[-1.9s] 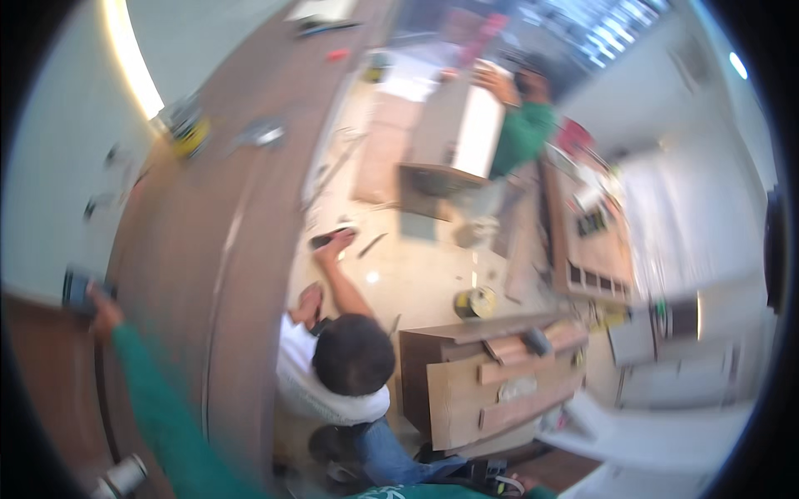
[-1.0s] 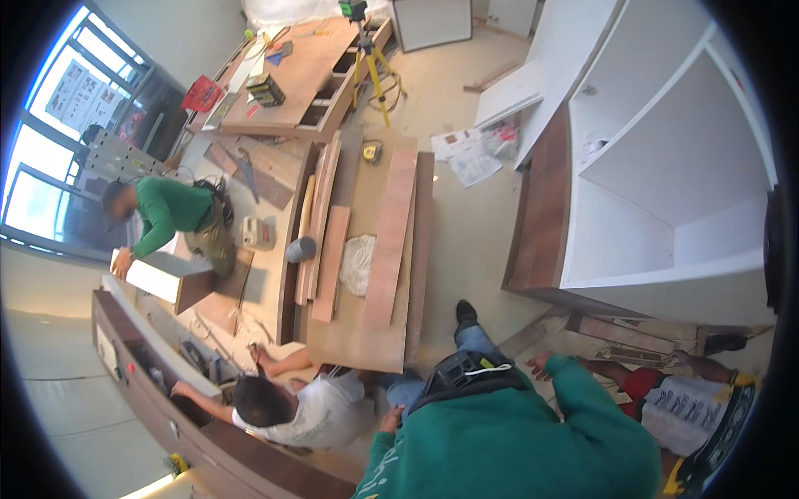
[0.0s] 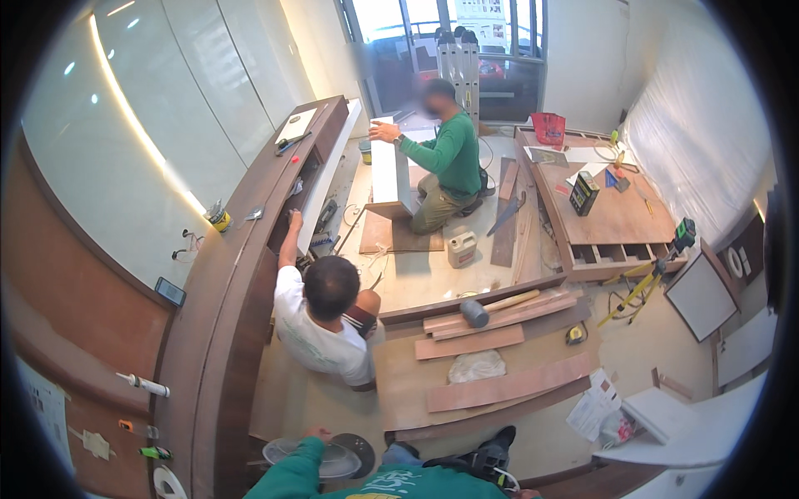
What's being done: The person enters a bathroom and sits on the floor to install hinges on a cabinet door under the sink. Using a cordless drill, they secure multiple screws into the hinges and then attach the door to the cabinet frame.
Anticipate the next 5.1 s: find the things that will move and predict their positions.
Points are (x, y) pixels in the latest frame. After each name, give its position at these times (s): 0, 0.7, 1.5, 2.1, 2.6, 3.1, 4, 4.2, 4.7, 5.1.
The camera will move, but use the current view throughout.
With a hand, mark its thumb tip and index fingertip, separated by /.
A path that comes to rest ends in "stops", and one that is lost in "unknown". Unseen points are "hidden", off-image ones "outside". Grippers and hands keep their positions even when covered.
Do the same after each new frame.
left hand: (334, 439)/(330, 434) (427, 421)/(420, 421) (535, 384)/(524, 386) (650, 342)/(635, 345) (709, 268)/(707, 268) (697, 286)/(694, 285) unknown
right hand: (517, 486)/(515, 492) (568, 471)/(562, 478) (588, 473)/(581, 477) (631, 454)/(629, 456) (673, 394)/(664, 399) (705, 383)/(699, 387) (731, 358)/(727, 352) (733, 371)/(729, 367) unknown

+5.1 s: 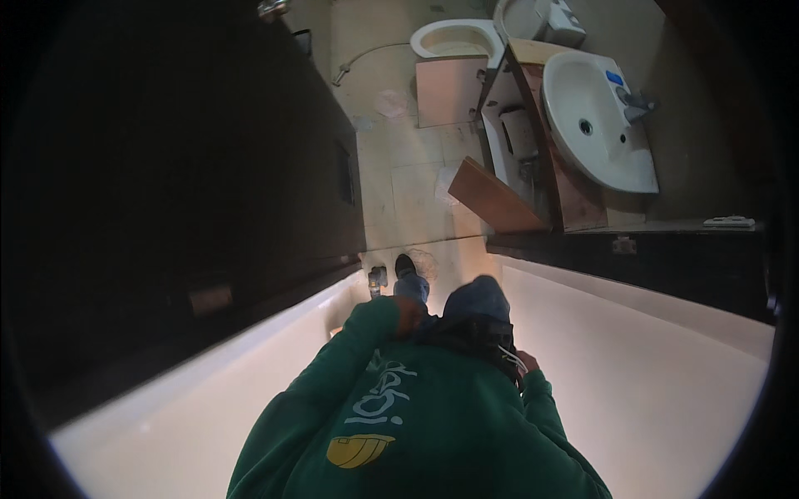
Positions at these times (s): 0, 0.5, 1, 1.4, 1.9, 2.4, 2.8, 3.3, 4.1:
hinged brown and white cabinet door: (494, 200) (494, 200) (494, 200) (494, 200) (494, 200) (494, 200) (494, 200) (487, 218) (482, 233)
left hand: (413, 328)/(415, 326) (406, 219)/(408, 221) (414, 171)/(415, 176) (424, 117)/(418, 119) (426, 91)/(423, 94) (413, 91)/(411, 96) (401, 103)/(399, 108) (417, 204)/(445, 208) (414, 179)/(399, 176)
right hand: (510, 350)/(507, 354) (492, 300)/(483, 307) (489, 273)/(474, 277) (446, 236)/(431, 242) (424, 214)/(413, 220) (617, 260)/(617, 343) (649, 264)/(655, 339) (648, 270)/(657, 334) (631, 321)/(626, 378)

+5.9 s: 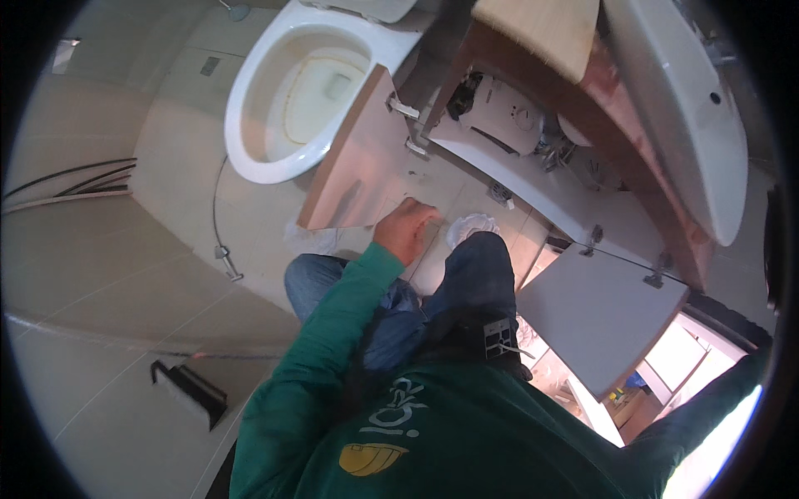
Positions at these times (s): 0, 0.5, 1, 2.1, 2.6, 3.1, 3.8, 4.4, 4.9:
grey and yellow cordless drill: (511, 387) (511, 387) (511, 387) (511, 387) (511, 387) (511, 387) (509, 383) (507, 309) (542, 243)
left hand: (420, 227)/(435, 219) (428, 233)/(438, 231) (340, 199)/(304, 192) (458, 210)/(467, 199) (435, 198)/(463, 193) (431, 181)/(441, 170) (413, 151)/(404, 146) (432, 189)/(431, 185) (436, 117)/(418, 86)

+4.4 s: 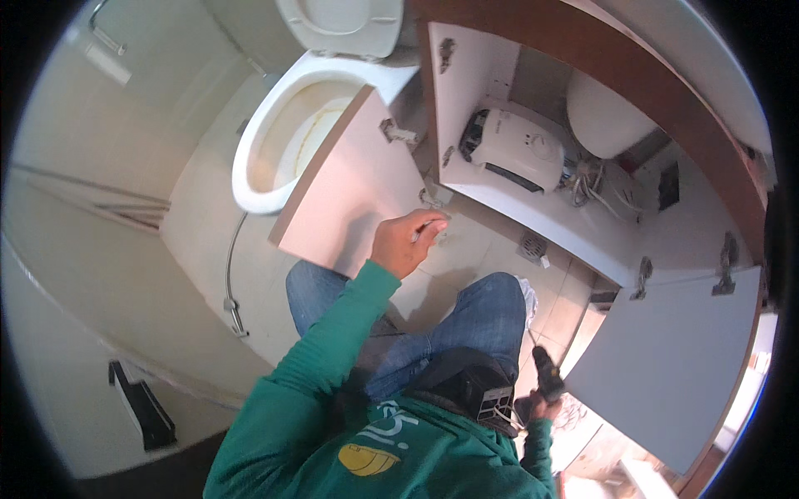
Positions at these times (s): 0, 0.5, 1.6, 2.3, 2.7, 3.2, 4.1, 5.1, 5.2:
grey and yellow cordless drill: (547, 380) (575, 259) (586, 170) (620, 195) (606, 211) (600, 210) (604, 131) (605, 124) (602, 123)
left hand: (443, 227)/(442, 224) (429, 128)/(406, 97) (448, 82)/(408, 58) (458, 91)/(439, 63) (447, 97)/(434, 73) (452, 98)/(437, 82) (473, 79)/(443, 83) (448, 65)/(462, 74) (444, 61)/(455, 67)
right hand: (535, 391)/(541, 386) (544, 284)/(558, 272) (533, 210)/(534, 199) (540, 192)/(536, 185) (535, 184)/(533, 176) (533, 181)/(534, 173) (553, 133)/(549, 125) (559, 133)/(555, 113) (558, 132)/(557, 111)

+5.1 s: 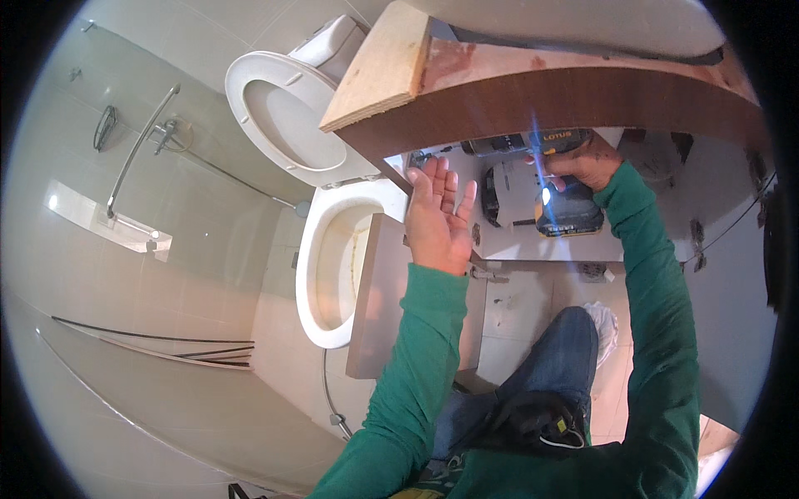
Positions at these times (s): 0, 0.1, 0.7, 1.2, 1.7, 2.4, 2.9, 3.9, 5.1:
grey and yellow cordless drill: (553, 162) (554, 160) (553, 160) (555, 159) (576, 203) (545, 195) (538, 189) (535, 187) (530, 203)
left hand: (415, 170)/(434, 165) (411, 166)/(427, 160) (421, 164)/(423, 158) (416, 158)/(419, 153) (429, 175)/(438, 175) (425, 204)/(435, 199) (453, 188)/(451, 187) (453, 192)/(447, 185) (452, 183)/(426, 172)
right hand: (540, 170)/(529, 149) (540, 168)/(531, 146) (543, 168)/(537, 152) (544, 168)/(535, 148) (571, 220)/(566, 207) (534, 215)/(529, 199) (525, 210)/(519, 192) (523, 206)/(519, 200) (517, 217)/(513, 220)

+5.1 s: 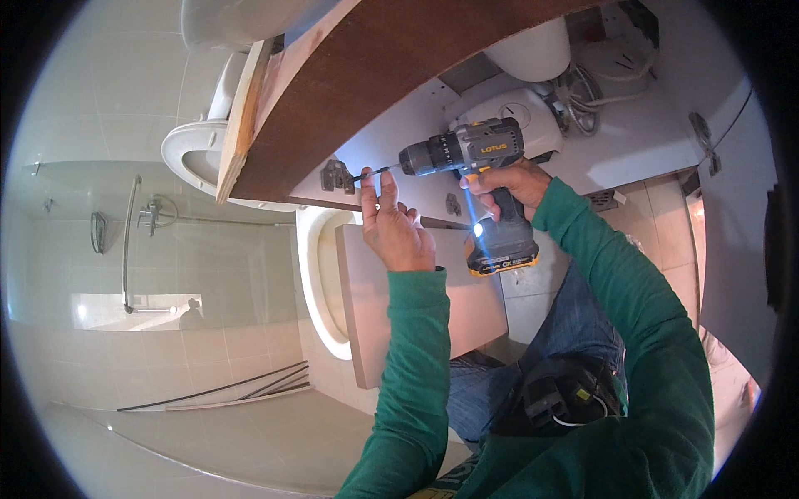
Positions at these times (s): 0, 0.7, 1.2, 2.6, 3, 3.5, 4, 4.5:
grey and yellow cordless drill: (483, 162) (481, 137) (476, 146) (481, 130) (478, 132) (476, 128) (484, 149) (479, 139)
left hand: (388, 176)/(366, 170) (379, 174)/(368, 164) (376, 189)/(380, 169) (362, 190)/(357, 221) (364, 191)/(361, 210) (363, 190)/(361, 214) (364, 185)/(358, 196) (363, 184)/(357, 196)
right hand: (472, 185)/(472, 188) (480, 169)/(476, 139) (479, 181)/(463, 145) (473, 165)/(466, 137) (472, 161)/(473, 153) (481, 166)/(465, 149) (484, 183)/(469, 169) (488, 169)/(468, 151)

